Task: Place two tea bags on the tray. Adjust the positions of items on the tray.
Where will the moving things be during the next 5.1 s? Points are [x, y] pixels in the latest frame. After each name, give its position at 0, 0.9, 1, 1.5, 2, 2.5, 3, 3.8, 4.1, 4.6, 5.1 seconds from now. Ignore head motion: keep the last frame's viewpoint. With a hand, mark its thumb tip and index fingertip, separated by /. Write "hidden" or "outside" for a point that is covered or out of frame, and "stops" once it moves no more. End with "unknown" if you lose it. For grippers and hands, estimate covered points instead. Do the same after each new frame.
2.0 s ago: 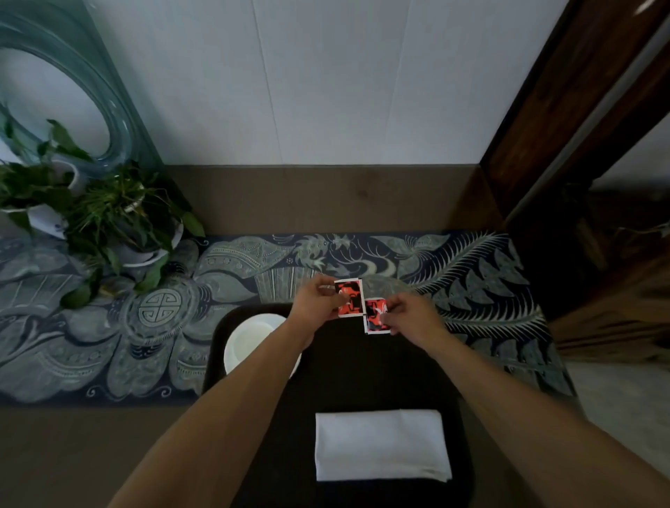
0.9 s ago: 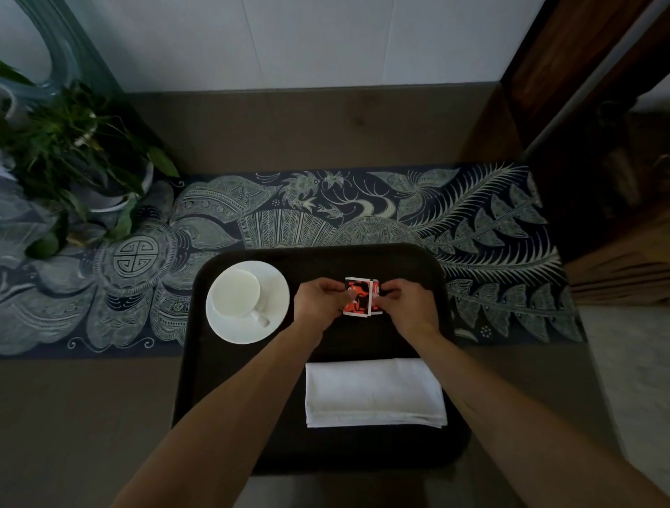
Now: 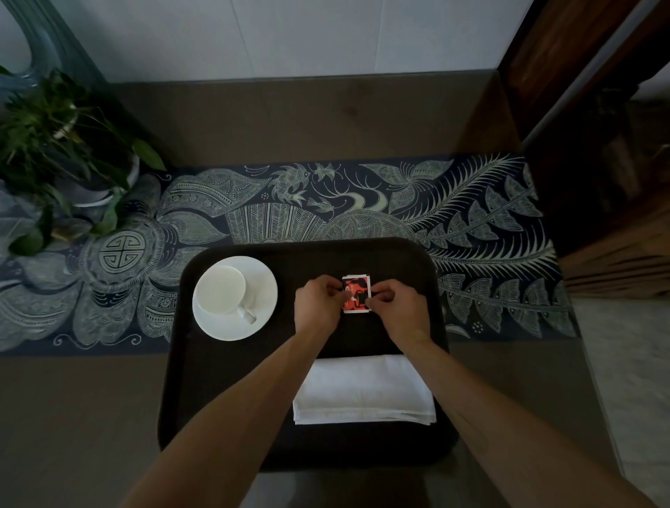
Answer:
left hand: [347, 292]/[339, 284] [303, 338]/[302, 328] [281, 352]/[283, 339] [173, 339]/[183, 317] [194, 329]/[201, 273] [203, 325]/[203, 275] [212, 342]/[194, 302] [206, 327]/[202, 274] [209, 332]/[198, 280] stops
right hand: [367, 300]/[370, 290] [330, 310]/[334, 294] [311, 318]/[316, 299] [266, 336]/[278, 313] [256, 330]/[276, 278] [249, 338]/[276, 285] [258, 333]/[272, 267] [249, 335]/[276, 274] [257, 328]/[275, 269] stops

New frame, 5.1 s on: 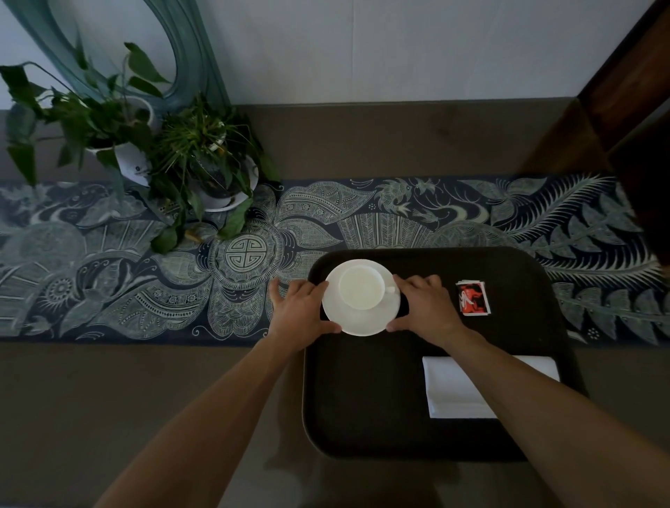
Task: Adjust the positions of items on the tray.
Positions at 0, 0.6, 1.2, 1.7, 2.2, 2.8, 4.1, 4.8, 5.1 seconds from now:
folded white cloth napkin: [483, 389] [483, 389] [483, 389] [483, 389] [488, 386] [488, 389] [488, 386] [463, 384] [438, 384]
left hand: [341, 326]/[325, 279] [337, 326]/[327, 310] [427, 378]/[412, 345] [437, 397]/[427, 344] [441, 414]/[438, 401] [459, 404]/[448, 387] [453, 388]/[437, 350] [402, 367]/[400, 358] [378, 368]/[374, 357]
right hand: [385, 325]/[394, 271] [414, 331]/[421, 304] [516, 371]/[505, 342] [537, 390]/[524, 346] [541, 415]/[532, 401] [536, 404]/[527, 376] [532, 380]/[518, 348] [517, 373]/[512, 358] [489, 368]/[486, 354]

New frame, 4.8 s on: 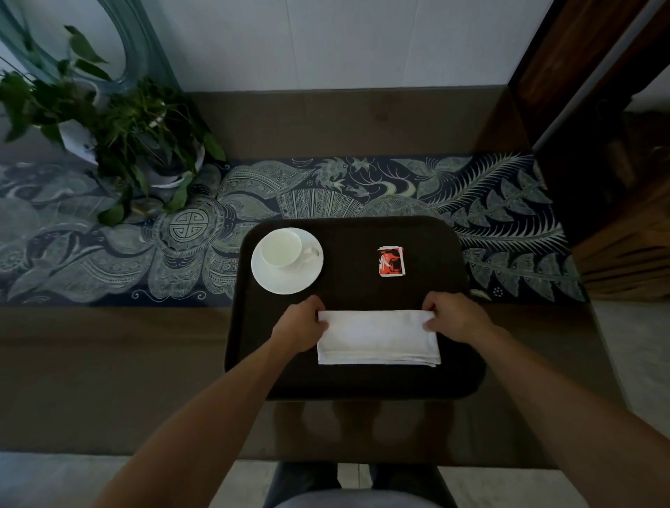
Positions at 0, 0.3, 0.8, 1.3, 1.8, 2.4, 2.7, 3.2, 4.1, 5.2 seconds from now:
folded white cloth napkin: [378, 337] [355, 337] stops
left hand: [321, 322]/[321, 315] [299, 323]/[296, 314] [310, 352]/[308, 335] [301, 355]/[307, 348] [308, 370]/[306, 358] [307, 366]/[309, 355] [307, 366]/[312, 354] [327, 358]/[323, 346] [334, 341]/[321, 306] [312, 341]/[309, 307]
right hand: [425, 325]/[422, 313] [400, 321]/[399, 310] [382, 358]/[381, 334] [389, 353]/[385, 344] [392, 358]/[389, 348] [389, 362]/[391, 351] [392, 364]/[393, 351] [381, 353]/[384, 342] [369, 340]/[380, 302] [379, 339]/[383, 307]

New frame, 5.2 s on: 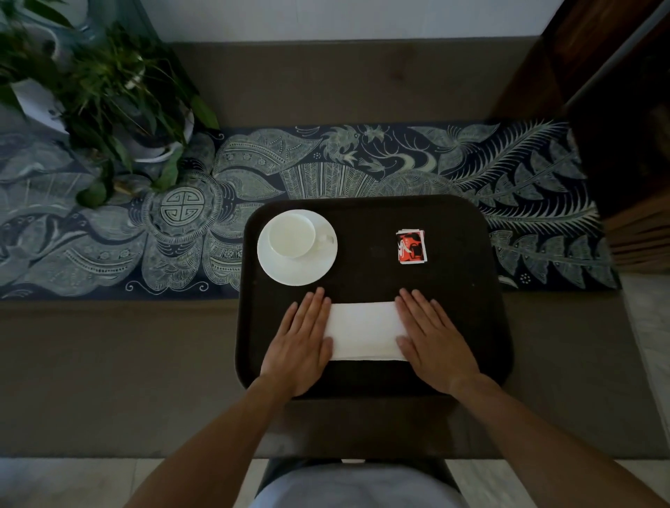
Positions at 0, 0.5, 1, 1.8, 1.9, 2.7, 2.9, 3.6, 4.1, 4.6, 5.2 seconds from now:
left hand: [328, 335]/[322, 299] [351, 330]/[348, 292] [399, 263]/[395, 225] [400, 264]/[401, 223] [400, 263]/[401, 223] [402, 259]/[403, 221] [398, 257]/[401, 219] [405, 261]/[397, 224] [409, 260]/[402, 224] [403, 258]/[399, 224] [402, 261]/[398, 224]
right hand: [399, 333]/[402, 297] [404, 309]/[407, 279] [427, 265]/[434, 219] [421, 266]/[424, 229] [420, 265]/[422, 229] [419, 264]/[425, 223] [415, 264]/[422, 224] [422, 263]/[418, 220] [424, 262]/[420, 222] [417, 261]/[418, 223] [418, 259]/[417, 222]

